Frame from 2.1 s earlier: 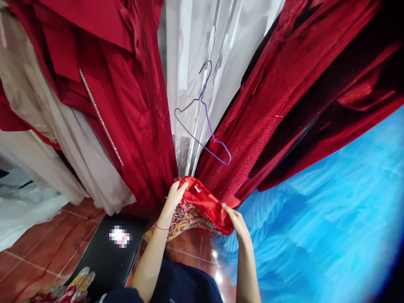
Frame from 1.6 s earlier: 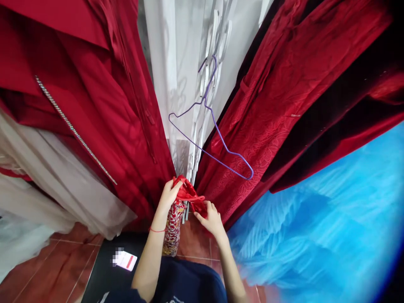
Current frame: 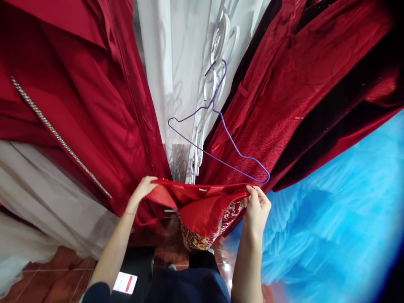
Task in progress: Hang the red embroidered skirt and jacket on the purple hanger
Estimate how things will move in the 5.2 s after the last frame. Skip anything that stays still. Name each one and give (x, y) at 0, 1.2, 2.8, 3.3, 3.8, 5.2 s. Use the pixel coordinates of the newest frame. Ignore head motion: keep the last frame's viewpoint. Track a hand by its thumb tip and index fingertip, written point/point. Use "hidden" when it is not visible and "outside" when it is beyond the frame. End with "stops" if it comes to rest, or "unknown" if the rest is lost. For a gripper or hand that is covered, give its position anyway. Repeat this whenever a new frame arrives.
red embroidered skirt: (202, 212) (208, 178) (223, 183) (216, 184) (206, 183) (196, 178)
purple wire hanger: (215, 133) (215, 133) (232, 124) (219, 123) (213, 125) (215, 123)
left hand: (157, 183)/(159, 185) (182, 112)/(179, 113) (190, 140)/(186, 137) (187, 133)/(182, 131) (182, 130)/(176, 128) (183, 130)/(179, 125)
right hand: (248, 186)/(248, 195) (257, 158)/(267, 168) (307, 125)/(309, 132) (259, 115)/(260, 122) (238, 139)/(233, 126) (197, 133)/(207, 131)

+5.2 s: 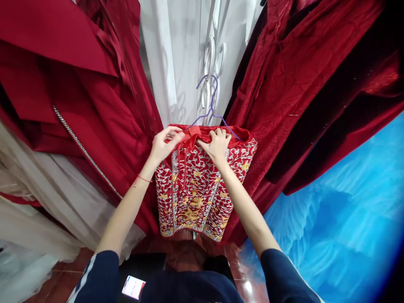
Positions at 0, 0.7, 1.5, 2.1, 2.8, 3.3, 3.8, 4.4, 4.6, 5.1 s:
red embroidered skirt: (199, 181) (214, 184) (214, 185) (215, 183) (215, 182) (209, 181) (203, 178) (205, 180) (205, 182) (195, 183)
left hand: (183, 136)/(180, 132) (187, 143)/(184, 141) (187, 144)/(185, 144) (177, 188)/(176, 184) (181, 184)/(182, 184) (180, 183)/(182, 184) (159, 181)/(166, 183) (166, 146)/(161, 147) (165, 137)/(165, 144) (166, 129)/(167, 136)
right hand: (199, 138)/(208, 136) (183, 182)/(185, 178) (180, 176)/(180, 179) (176, 177)/(176, 181) (180, 167)/(178, 168) (177, 157)/(181, 166) (177, 161)/(178, 165) (175, 157)/(176, 163) (172, 152)/(174, 157) unknown

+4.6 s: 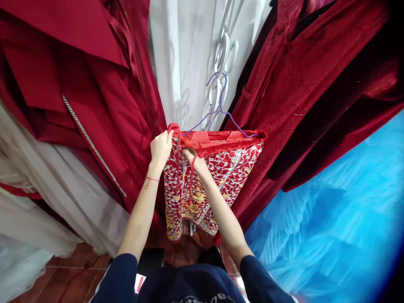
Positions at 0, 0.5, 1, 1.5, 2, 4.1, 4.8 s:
red embroidered skirt: (211, 177) (200, 178) (203, 179) (203, 178) (207, 182) (207, 174) (212, 162)
left hand: (172, 131)/(171, 139) (174, 124)/(173, 131) (174, 126)/(174, 133) (166, 131)/(166, 143) (178, 157)/(163, 144) (182, 157)/(181, 156) (182, 163)/(185, 167)

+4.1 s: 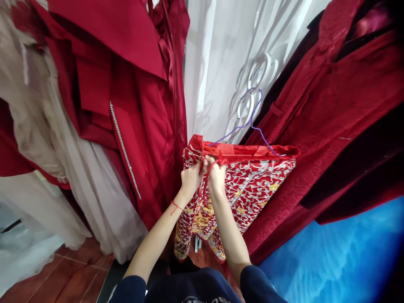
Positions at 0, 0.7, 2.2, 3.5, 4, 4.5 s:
red embroidered skirt: (230, 189) (237, 177) (236, 174) (236, 176) (235, 178) (230, 181)
left hand: (203, 167)/(201, 166) (203, 174)/(205, 178) (207, 167)/(206, 167) (206, 167)/(207, 171) (201, 169)/(202, 166) (189, 147)/(188, 150)
right hand: (207, 152)/(207, 161) (208, 163)/(205, 161) (201, 185)/(208, 179) (215, 170)/(213, 167) (214, 170)/(213, 171) (294, 184)/(292, 186)

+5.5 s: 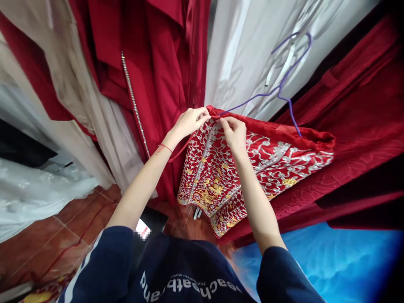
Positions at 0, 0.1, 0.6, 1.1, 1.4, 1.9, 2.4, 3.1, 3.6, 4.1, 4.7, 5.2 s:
red embroidered skirt: (240, 168) (241, 169) (253, 166) (257, 172) (256, 171) (249, 170) (245, 170) (241, 168) (238, 169) (238, 171) (236, 171) (241, 169)
left hand: (211, 116)/(209, 120) (209, 116)/(207, 119) (212, 121)/(217, 124) (221, 109)/(216, 115) (224, 128)/(220, 127) (226, 139)/(219, 138) (223, 130)/(218, 142) (201, 121)/(199, 123) (200, 122)/(198, 127) (193, 112)/(193, 116) (196, 117)/(193, 120) (214, 116)/(220, 109)
right hand: (221, 115)/(218, 124) (223, 116)/(220, 123) (223, 124)/(218, 130) (243, 128)/(225, 129) (251, 116)/(228, 120) (223, 134)/(215, 132) (222, 130)/(219, 130) (232, 131)/(229, 135) (241, 129)/(237, 129) (243, 130)/(238, 129) (247, 136)/(240, 136) (318, 151)/(315, 143)

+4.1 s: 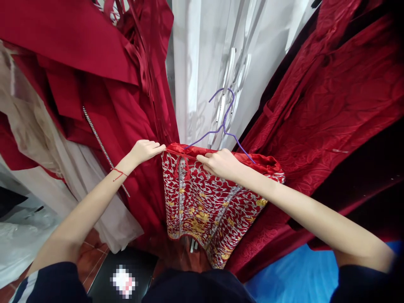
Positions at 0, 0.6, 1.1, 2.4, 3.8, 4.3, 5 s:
left hand: (160, 148)/(161, 150) (163, 152)/(162, 154) (177, 151)/(182, 144) (172, 143)/(167, 143) outside unknown
right hand: (203, 163)/(201, 161) (207, 168)/(203, 168) (266, 179)/(264, 170) (266, 154)/(272, 160) outside outside outside

